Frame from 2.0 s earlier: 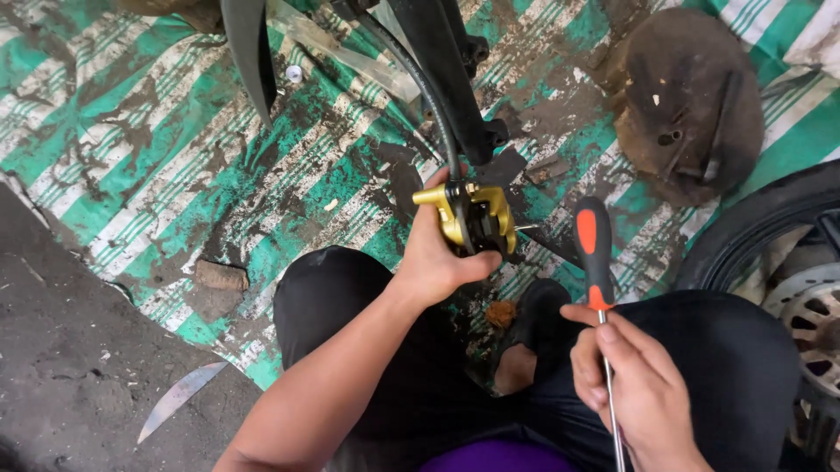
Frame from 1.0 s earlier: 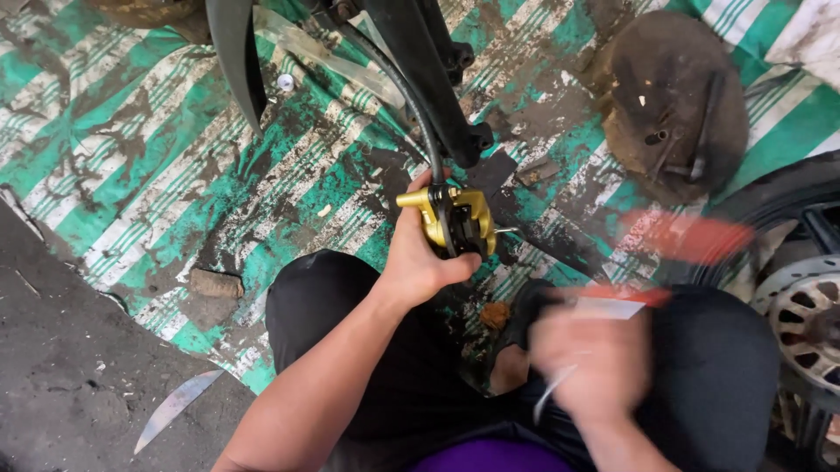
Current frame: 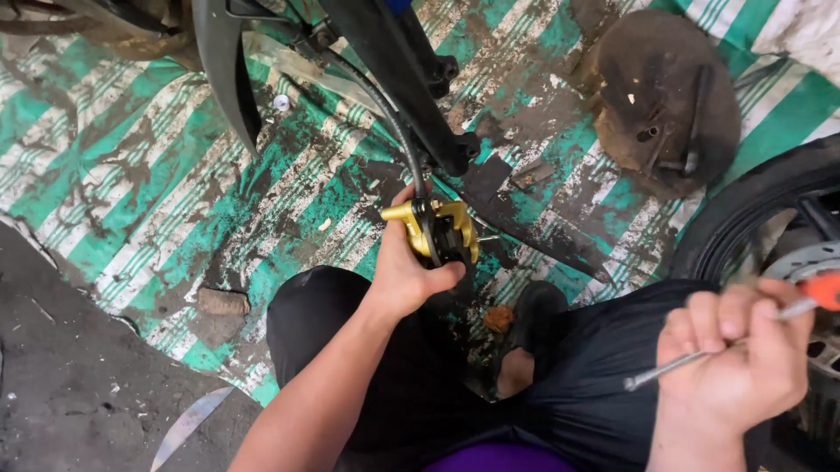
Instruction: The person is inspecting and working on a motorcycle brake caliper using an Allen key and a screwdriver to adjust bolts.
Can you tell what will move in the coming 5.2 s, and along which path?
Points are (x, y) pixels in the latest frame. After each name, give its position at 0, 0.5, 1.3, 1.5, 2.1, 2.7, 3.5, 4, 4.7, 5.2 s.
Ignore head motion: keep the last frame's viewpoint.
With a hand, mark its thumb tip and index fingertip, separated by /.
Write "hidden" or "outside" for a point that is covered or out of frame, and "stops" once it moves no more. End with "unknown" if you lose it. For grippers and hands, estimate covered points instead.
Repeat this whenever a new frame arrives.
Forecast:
gold and black brake caliper: (440, 232) (441, 233) (437, 229) (436, 230) (437, 228) (437, 231) (425, 245) (426, 247) stops
screwdriver with black and orange handle: (814, 296) (586, 291) (531, 296) (736, 278) (636, 277) (648, 261) (605, 231) (489, 242) (501, 253) (495, 248)
silver Allen key: (491, 239) (490, 238) (485, 238) (487, 238) (486, 236) (488, 239) (514, 271) (478, 267) (480, 269) (484, 264)
left hand: (464, 264)/(428, 182) (464, 262)/(421, 181) (461, 262)/(425, 184) (461, 262)/(427, 183) (463, 259)/(425, 182) (462, 260)/(426, 184) (421, 284)/(433, 182) (415, 281)/(438, 192) (412, 273)/(439, 199) (414, 274)/(435, 195)
right hand: (729, 315)/(725, 308) (558, 329)/(549, 320) (510, 339)/(505, 329) (645, 300)/(655, 284) (616, 288)/(611, 309) (584, 307)/(602, 272) (545, 292)/(565, 257) (488, 261)/(491, 273) (494, 264)/(486, 269) (506, 256)/(505, 261)

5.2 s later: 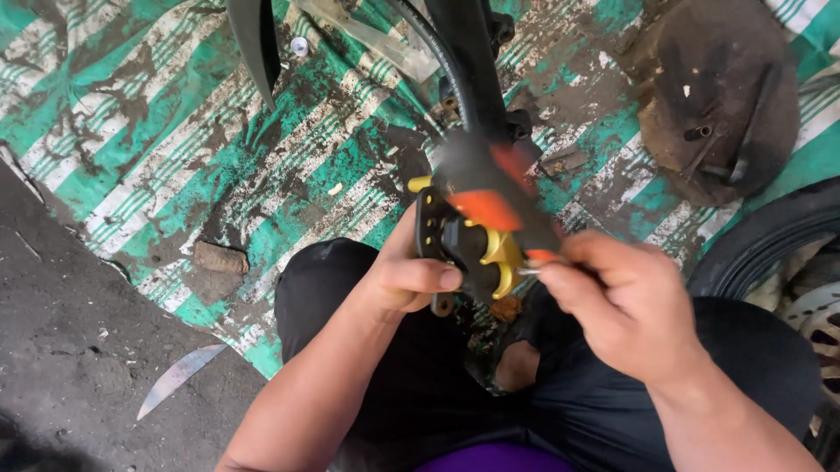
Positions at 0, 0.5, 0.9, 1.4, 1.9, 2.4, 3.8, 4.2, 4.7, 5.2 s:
gold and black brake caliper: (470, 252) (457, 249) (452, 251) (456, 249) (461, 250) (458, 226) (463, 241) (464, 248) (468, 240) (477, 236)
screwdriver with black and orange handle: (546, 254) (630, 202) (594, 219) (584, 210) (569, 261) (573, 277) (559, 274) (556, 262) (547, 248) (564, 221)
silver Allen key: (530, 270) (586, 255) (584, 267) (563, 271) (544, 284) hidden hidden (535, 271) (532, 266) (567, 269)
left hand: (454, 277)/(483, 184) (418, 279)/(472, 176) (409, 274)/(488, 178) (412, 276)/(490, 176) (424, 279)/(474, 207) (436, 275)/(489, 173) (445, 275)/(491, 171) (452, 271)/(501, 195) (456, 268)/(497, 187) (469, 272)/(498, 183)
right hand: (559, 266)/(555, 269) (615, 244)/(586, 244) (590, 282)/(555, 277) (580, 266)/(547, 271) (569, 283)/(551, 275) (559, 289)/(566, 268) (552, 291)/(558, 274) (547, 280)/(556, 280) (544, 271)/(550, 282) (596, 258)/(582, 239)

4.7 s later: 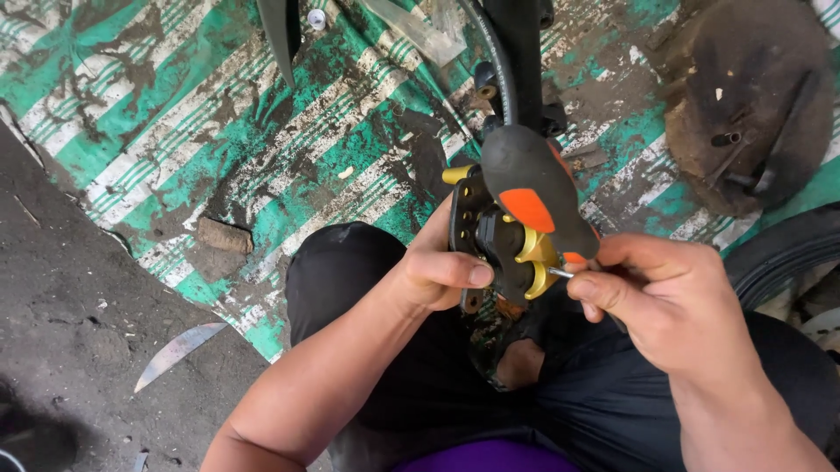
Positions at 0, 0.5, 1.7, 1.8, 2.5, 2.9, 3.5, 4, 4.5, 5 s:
gold and black brake caliper: (501, 243) (509, 238) (516, 229) (517, 229) (517, 228) (516, 230) (516, 228) (512, 230) (505, 241) (504, 242)
screwdriver with black and orange handle: (580, 254) (604, 228) (780, 388) (757, 384) outside outside (814, 391) (822, 397) (665, 226) (632, 219)
silver Allen key: (562, 273) (602, 280) (588, 255) (589, 255) (586, 258) (582, 258) (582, 257) (580, 261) (591, 278) (575, 276)
left hand: (489, 273)/(535, 188) (500, 276)/(534, 183) (524, 271)/(518, 163) (524, 272)/(519, 163) (525, 273)/(519, 164) (525, 272)/(520, 166) (523, 272)/(519, 165) (520, 274)/(518, 168) (494, 280)/(519, 170) (484, 276)/(518, 169)
right hand: (574, 278)/(579, 291) (636, 271)/(621, 248) (712, 441)/(713, 393) (659, 420)/(661, 376) (761, 436)/(769, 446) (744, 414)/(743, 414) (713, 433)/(703, 377) (672, 398)/(661, 358) (633, 276)/(618, 289) (600, 277)/(609, 299)

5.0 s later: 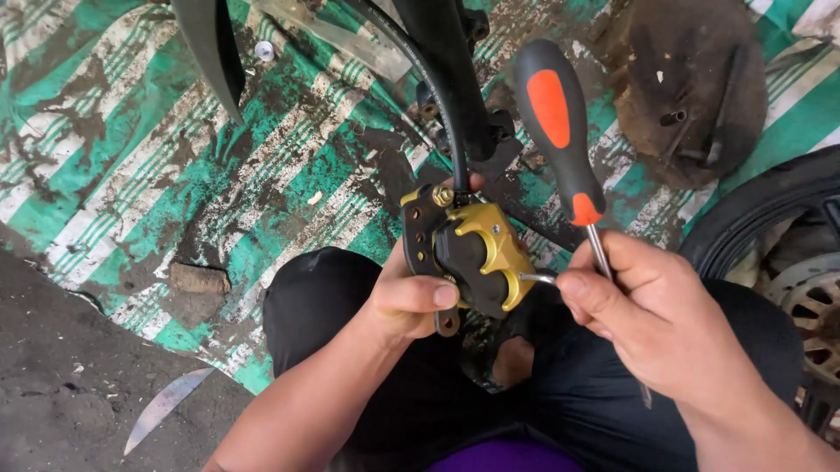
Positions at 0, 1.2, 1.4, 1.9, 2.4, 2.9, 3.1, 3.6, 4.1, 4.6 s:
screwdriver with black and orange handle: (587, 216) (552, 236) (548, 234) (551, 227) (557, 224) (564, 223) (577, 221) (594, 219) (574, 280) (566, 276)
silver Allen key: (542, 278) (546, 289) (547, 291) (549, 288) (547, 285) (557, 284) (569, 286) (594, 286) (551, 297) (546, 292)
left hand: (452, 294)/(473, 181) (461, 310)/(467, 187) (466, 312)/(472, 192) (474, 304)/(477, 187) (473, 298)/(473, 187) (472, 302)/(474, 190) (475, 300)/(476, 189) (472, 299)/(472, 187) (445, 300)/(471, 184) (448, 298)/(476, 185)
right hand: (566, 276)/(578, 296) (562, 295)/(534, 283) (562, 294)/(533, 288) (563, 294)/(537, 281) (562, 286)/(537, 278) (576, 282)/(546, 275) (589, 284)/(556, 274) (597, 293)/(576, 285) (552, 296)/(551, 288) (546, 292)/(544, 276)

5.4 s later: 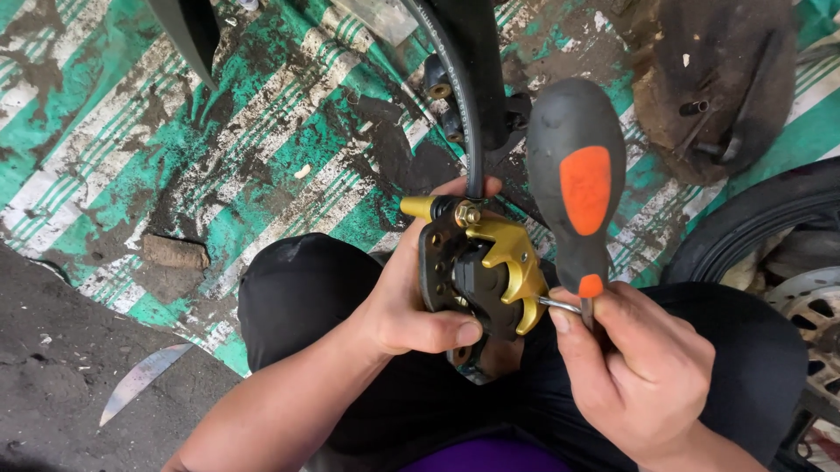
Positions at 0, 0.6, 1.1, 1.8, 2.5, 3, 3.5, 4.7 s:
gold and black brake caliper: (480, 271) (480, 263) (483, 262) (489, 265) (478, 256) (488, 248) (487, 248) (483, 241)
screwdriver with black and orange handle: (585, 285) (572, 279) (578, 264) (606, 232) (578, 220) (653, 318) (703, 338) (591, 333)
silver Allen key: (563, 305) (557, 295) (561, 293) (562, 290) (545, 281) (561, 266) (559, 264) (559, 254)
left hand: (471, 327)/(487, 183) (476, 322)/(483, 181) (481, 317)/(489, 181) (489, 323)/(494, 181) (481, 308)/(484, 177) (512, 300)/(482, 173) (511, 296)/(480, 173) (516, 292)/(480, 183)
right hand: (567, 304)/(568, 311) (562, 296)/(561, 293) (575, 303)/(573, 258) (589, 285)/(578, 289) (565, 273)/(561, 278) (644, 374)/(628, 323) (657, 391)/(670, 332) (589, 400)/(600, 343)

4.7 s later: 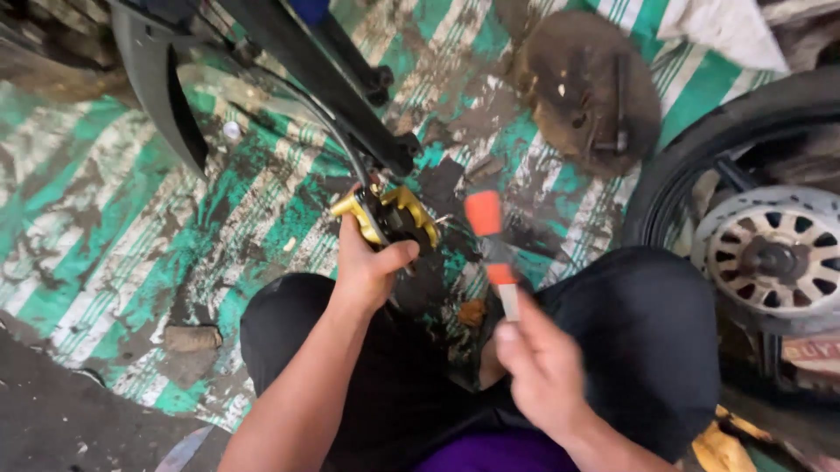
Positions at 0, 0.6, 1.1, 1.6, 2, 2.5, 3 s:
screwdriver with black and orange handle: (501, 278) (486, 267) (572, 232) (493, 271) (627, 231) (503, 276) outside
silver Allen key: (445, 218) (448, 236) (450, 223) (452, 231) (456, 233) (446, 225) (456, 217)
left hand: (417, 245)/(384, 187) (429, 241)/(385, 208) (426, 243)/(384, 187) (421, 248)/(395, 205) (423, 251)/(401, 207) (419, 248)/(398, 203) (403, 245)/(399, 184)
right hand: (513, 329)/(513, 286) (507, 317)/(499, 281) (560, 291)/(572, 252) (521, 323)/(518, 325) (579, 289)/(588, 261) (515, 329)/(512, 283) outside/(472, 460)

